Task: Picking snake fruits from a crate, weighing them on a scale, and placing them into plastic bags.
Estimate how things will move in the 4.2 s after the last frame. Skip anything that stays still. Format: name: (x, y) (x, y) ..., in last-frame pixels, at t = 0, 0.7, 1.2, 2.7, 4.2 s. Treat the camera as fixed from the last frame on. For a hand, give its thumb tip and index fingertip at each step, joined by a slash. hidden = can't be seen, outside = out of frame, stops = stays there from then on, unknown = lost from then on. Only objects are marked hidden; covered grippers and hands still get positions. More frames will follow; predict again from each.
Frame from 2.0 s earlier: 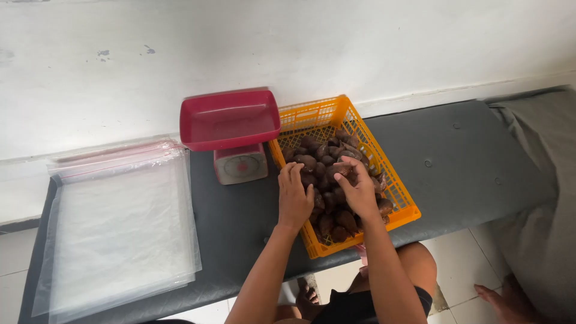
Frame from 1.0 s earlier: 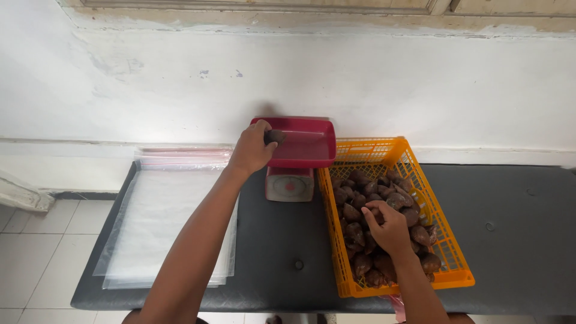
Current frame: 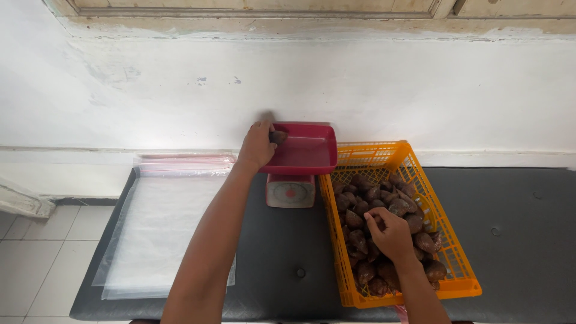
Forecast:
brown snake fruit: (278, 137) (289, 148) stops
left hand: (273, 143)/(271, 132) (260, 135)/(256, 125) (250, 161)/(250, 143) (256, 156)/(252, 147) (246, 153)/(242, 139)
right hand: (367, 214)/(367, 217) (366, 217)/(366, 215) (367, 218)/(366, 217) (279, 141)/(283, 144) (273, 138)/(277, 141)

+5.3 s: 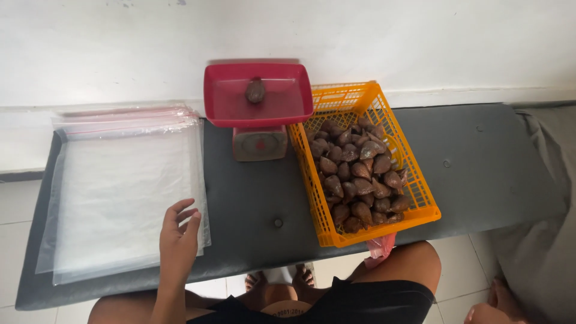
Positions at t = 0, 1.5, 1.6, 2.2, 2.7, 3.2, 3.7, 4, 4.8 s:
brown snake fruit: hidden hidden hidden (348, 165) (271, 96) (268, 103) stops
left hand: (196, 214)/(195, 203) (263, 241)/(277, 238) (259, 244)/(278, 236) (249, 243)/(262, 240) (220, 268)/(227, 261) (217, 268)/(224, 260) (245, 251)/(257, 246) (294, 216)/(303, 215) (347, 173)/(354, 163)
right hand: (473, 308)/(483, 294) (356, 190)/(357, 174) (341, 193)/(346, 175) (335, 168)/(336, 149) (262, 102)/(270, 88) (296, 86)/(295, 90) (369, 142)/(368, 144) (364, 150)/(364, 145) (365, 159)/(368, 142)

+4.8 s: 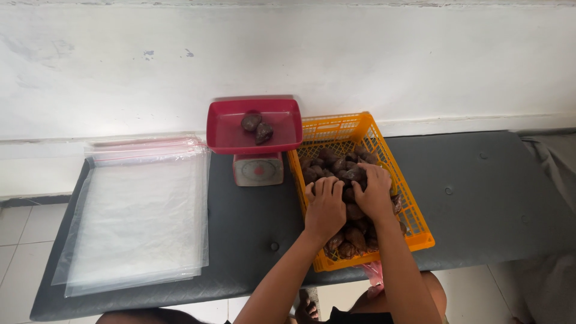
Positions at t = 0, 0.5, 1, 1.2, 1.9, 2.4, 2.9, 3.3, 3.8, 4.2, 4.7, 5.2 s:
brown snake fruit: (347, 178) (340, 184) (270, 140) (247, 130) (243, 133) stops
brown snake fruit: hidden hidden hidden hidden hidden hidden hidden hidden hidden hidden (324, 191) (310, 202)
left hand: (336, 197)/(342, 188) (349, 197)/(336, 180) (276, 156)/(263, 139) (247, 142)/(241, 124) (241, 132)/(238, 119) (331, 193)/(339, 191) (356, 219)/(337, 197) (311, 189)/(319, 184) (317, 191)/(313, 189) (313, 205)/(311, 208) (314, 183)/(321, 185) (299, 197)/(303, 201)
right hand: (356, 184)/(358, 168) (350, 184)/(346, 179) (349, 178)/(351, 192) (355, 174)/(356, 183) (350, 178)/(352, 180) (349, 189)/(345, 183) (365, 180)/(361, 177) (366, 178)/(362, 176) (366, 177)/(362, 175) (366, 177)/(361, 176) (355, 181)/(353, 178) (308, 214)/(309, 191)

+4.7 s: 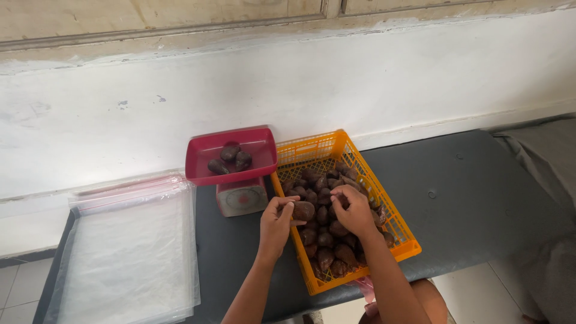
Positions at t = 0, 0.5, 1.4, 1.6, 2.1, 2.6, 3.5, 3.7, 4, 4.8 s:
brown snake fruit: (302, 211) (292, 224) (280, 151) (273, 143) (265, 136) (254, 145) stops
left hand: (292, 205)/(299, 205) (280, 220)/(284, 223) (245, 291)/(236, 263) (248, 293)/(240, 263) (250, 292)/(240, 259) (252, 292)/(241, 259) (251, 290)/(241, 262) (266, 267)/(256, 253) (321, 224)/(317, 213) (324, 214)/(312, 199)
right hand: (335, 197)/(332, 194) (291, 236)/(289, 213) (269, 162)/(275, 143) (263, 154)/(266, 135) (257, 149)/(261, 132) (253, 151)/(249, 137) (319, 176)/(328, 191) (326, 184)/(333, 191) (321, 196)/(323, 185) (329, 187)/(326, 185)

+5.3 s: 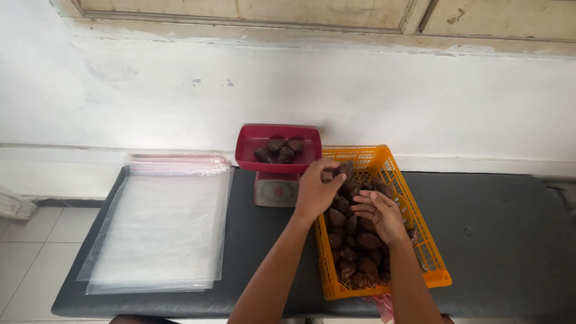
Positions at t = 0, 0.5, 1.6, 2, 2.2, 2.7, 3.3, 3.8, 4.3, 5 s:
brown snake fruit: (342, 171) (282, 152) stops
clear plastic zip bag: (162, 222) (162, 222) (162, 222) (162, 222) (165, 220) (167, 221) (115, 230) (99, 234) (204, 228) (203, 232)
left hand: (342, 174)/(337, 164) (275, 151)/(277, 143) (203, 245)/(199, 240) (182, 290)/(185, 275) (178, 281)/(180, 276) (177, 272)/(174, 271) (54, 229)/(75, 224) (72, 148)/(96, 135) (214, 200)/(205, 171) (227, 280)/(229, 275)
right hand: (372, 193)/(362, 193) (362, 193)/(356, 192) (379, 194)/(376, 192) (373, 195)/(369, 191) (371, 196)/(366, 195) (363, 193)/(359, 193) (284, 207)/(280, 193) (213, 250)/(213, 252) (250, 256)/(248, 258) (250, 263)/(266, 243)

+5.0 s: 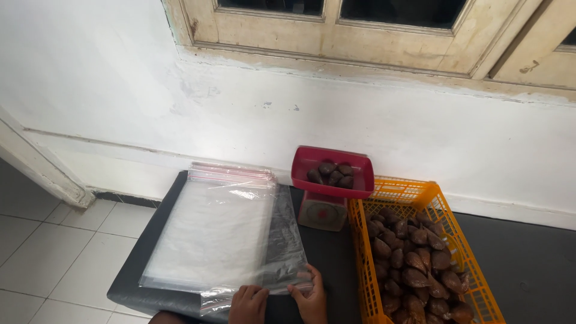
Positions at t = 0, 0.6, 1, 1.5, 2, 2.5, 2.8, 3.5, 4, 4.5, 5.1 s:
clear plastic zip bag: (248, 245) (257, 247) (257, 247) (258, 247) (258, 250) (252, 249) (261, 246) (257, 243) (265, 248) (265, 260) (259, 241)
left hand: (266, 297)/(269, 292) (272, 296)/(275, 291) (280, 295)/(280, 292) (284, 299)/(284, 293) (274, 294)/(277, 291) (267, 287)/(266, 290) (226, 282)/(229, 270) (208, 285)/(207, 280) (223, 285)/(223, 285) (213, 298)/(207, 306) (199, 282)/(200, 274)
right hand: (291, 283)/(307, 266) (295, 288)/(297, 277) (295, 290)/(298, 276) (297, 289)/(299, 274) (297, 287)/(302, 274) (288, 287)/(292, 272) (313, 268)/(308, 261) (310, 268)/(309, 263) (305, 270)/(307, 262) (325, 262)/(329, 258) (318, 260)/(315, 254)

